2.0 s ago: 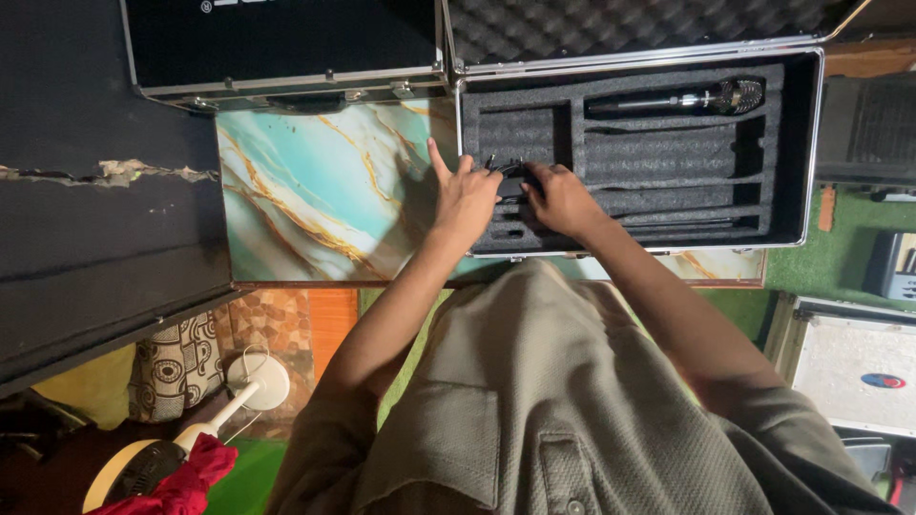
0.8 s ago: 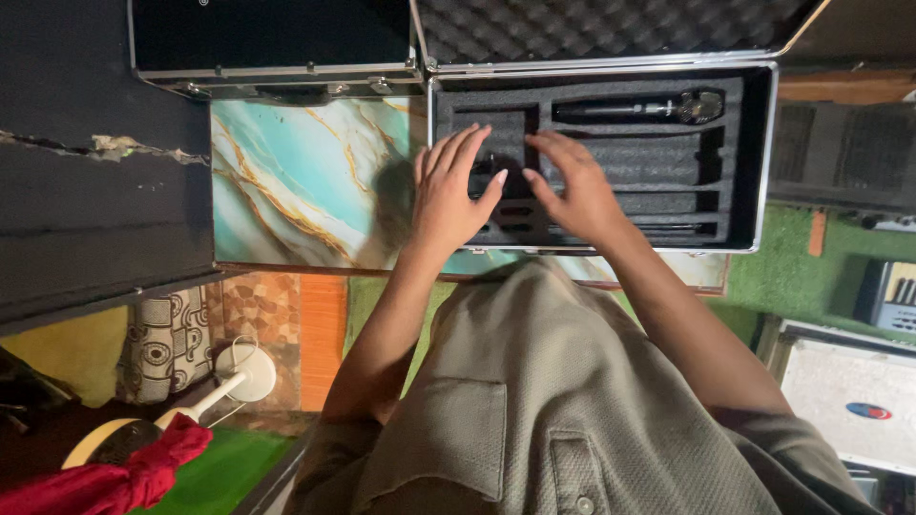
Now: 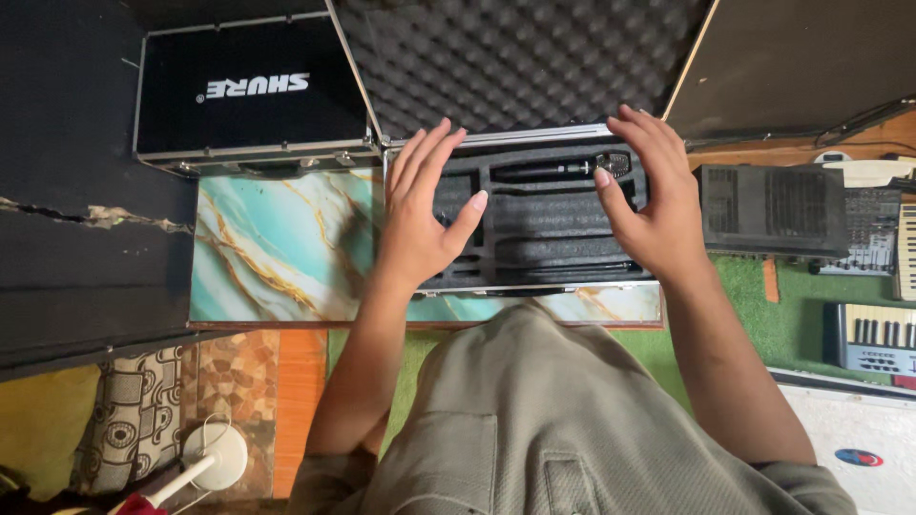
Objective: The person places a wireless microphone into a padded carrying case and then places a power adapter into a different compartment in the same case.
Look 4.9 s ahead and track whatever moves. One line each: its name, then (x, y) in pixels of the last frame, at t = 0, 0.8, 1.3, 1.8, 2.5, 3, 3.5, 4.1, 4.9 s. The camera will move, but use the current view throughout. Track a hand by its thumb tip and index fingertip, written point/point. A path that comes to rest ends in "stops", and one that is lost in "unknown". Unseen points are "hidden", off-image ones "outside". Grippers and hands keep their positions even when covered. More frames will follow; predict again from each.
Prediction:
left hand: (482, 196)/(459, 133) (476, 179)/(468, 216) (484, 197)/(485, 176) (491, 231)/(520, 187) (770, 396)/(808, 385) outside outside outside outside
right hand: (602, 175)/(615, 122) (652, 170)/(651, 201) (657, 215)/(660, 196) (658, 309)/(678, 277) outside outside outside outside outside

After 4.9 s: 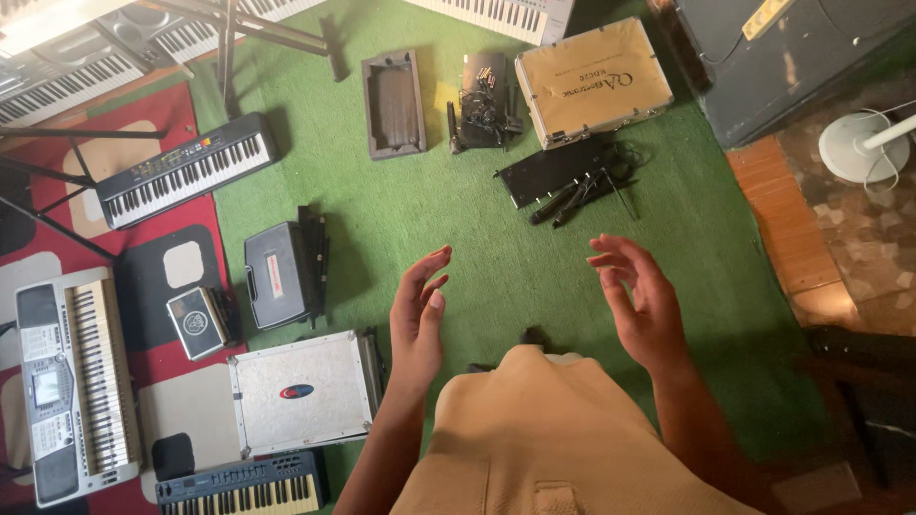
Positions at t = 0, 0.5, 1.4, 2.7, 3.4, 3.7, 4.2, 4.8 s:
left hand: (438, 292)/(440, 257) (478, 279)/(479, 247) (413, 169)/(412, 146) outside outside outside outside outside
right hand: (604, 274)/(604, 240) (641, 252)/(638, 216) (564, 142)/(561, 109) outside outside outside outside outside

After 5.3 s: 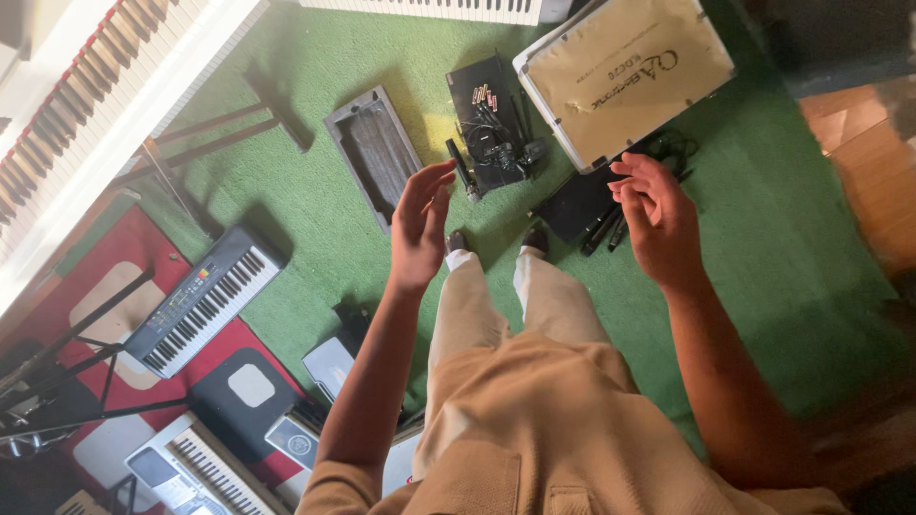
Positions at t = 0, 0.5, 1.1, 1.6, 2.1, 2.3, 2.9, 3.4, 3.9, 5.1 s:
black power adapter with wrapped cord: (502, 156) (502, 156) (502, 156) (506, 156) (502, 151) (503, 148) (514, 143) (562, 219) (627, 281) (733, 306)
left hand: (443, 188)/(446, 163) (468, 144)/(469, 132) (493, 144)/(490, 136) (503, 150)/(496, 141) (501, 150)/(495, 142) (501, 151)/(493, 140) (506, 144)/(502, 135) (542, 249)/(533, 195) (611, 318)/(597, 262) (706, 347)/(747, 283)
right hand: (627, 187)/(625, 156) (559, 148)/(559, 132) (522, 158)/(525, 144) (508, 168)/(516, 153) (503, 160)/(514, 148) (503, 158)/(512, 146) (520, 161)/(531, 128) (566, 249)/(590, 187) (629, 317)/(662, 251) (745, 319)/(764, 263)

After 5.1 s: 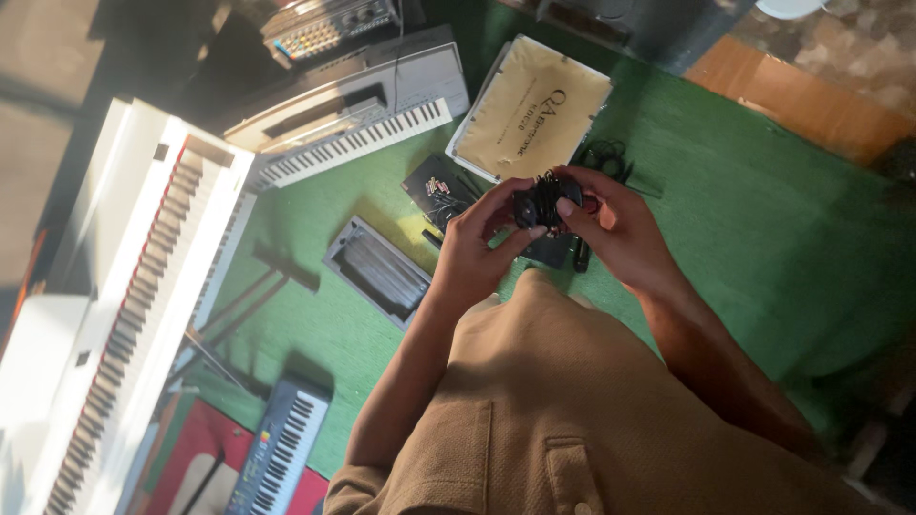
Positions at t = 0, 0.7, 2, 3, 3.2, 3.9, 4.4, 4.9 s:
black power adapter with wrapped cord: (545, 202) (480, 199) (902, 441) outside outside outside outside outside
left hand: (536, 232)/(527, 180) (476, 229)/(475, 180) (850, 427)/(876, 392) outside outside outside outside outside
right hand: (563, 207)/(557, 170) (467, 288)/(459, 288) (783, 476)/(754, 457) outside outside outside outside outside

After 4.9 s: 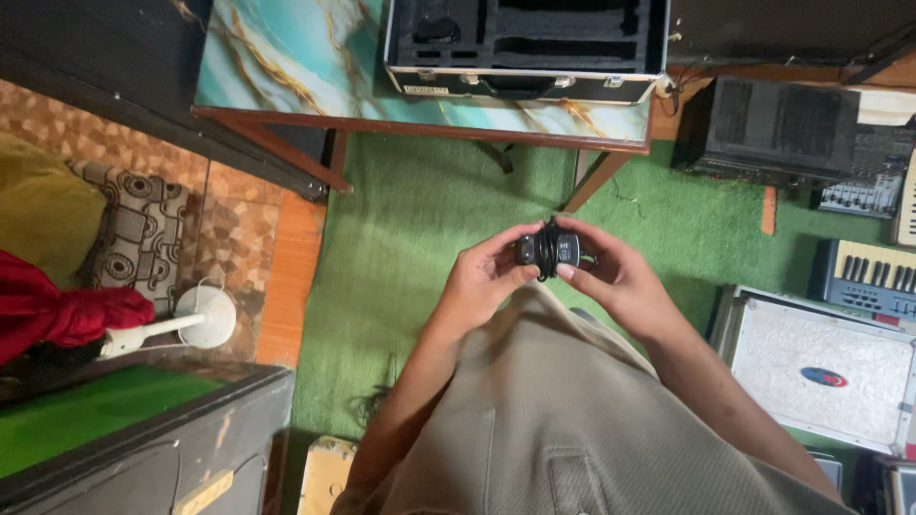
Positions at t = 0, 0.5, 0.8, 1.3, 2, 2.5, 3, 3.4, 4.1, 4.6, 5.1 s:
black power adapter with wrapped cord: (548, 249) (524, 179) (478, 108) (434, 41) outside outside outside outside outside (461, 7) outside
left hand: (535, 270)/(536, 226) (511, 202)/(512, 159) (464, 134)/(469, 90) (415, 49)/(429, 4) outside outside outside outside outside outside outside
right hand: (562, 273)/(557, 223) (535, 198)/(531, 152) (487, 127)/(489, 83) (460, 44)/(455, 28) outside outside outside outside (457, 19)/outside (476, 29)/(473, 1) outside

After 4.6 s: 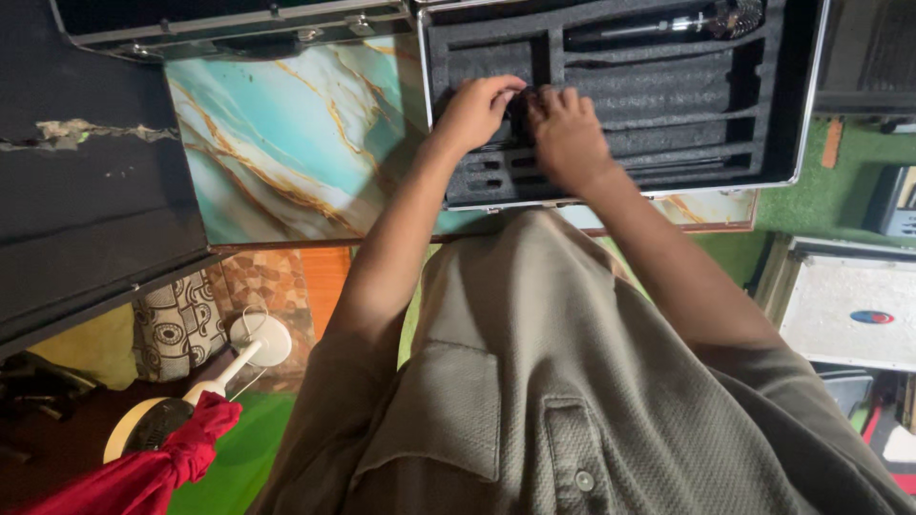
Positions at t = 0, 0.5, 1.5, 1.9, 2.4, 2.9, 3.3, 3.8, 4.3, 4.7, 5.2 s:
left hand: (512, 95)/(524, 87) (508, 93)/(515, 71) (518, 114)/(525, 96) (520, 112)/(527, 98) (519, 109)/(522, 90) (526, 120)/(532, 86) (524, 122)/(529, 89) (526, 124)/(533, 90) (508, 107)/(514, 73) (502, 113)/(506, 71) (511, 135)/(505, 96)
right hand: (546, 140)/(536, 100) (545, 130)/(547, 91) (550, 144)/(550, 132) (543, 145)/(547, 125) (550, 136)/(539, 83) (535, 144)/(543, 130) (527, 168)/(540, 147) (529, 163)/(541, 137) (563, 120)/(551, 85) (541, 127)/(539, 86) (539, 132)/(534, 87)

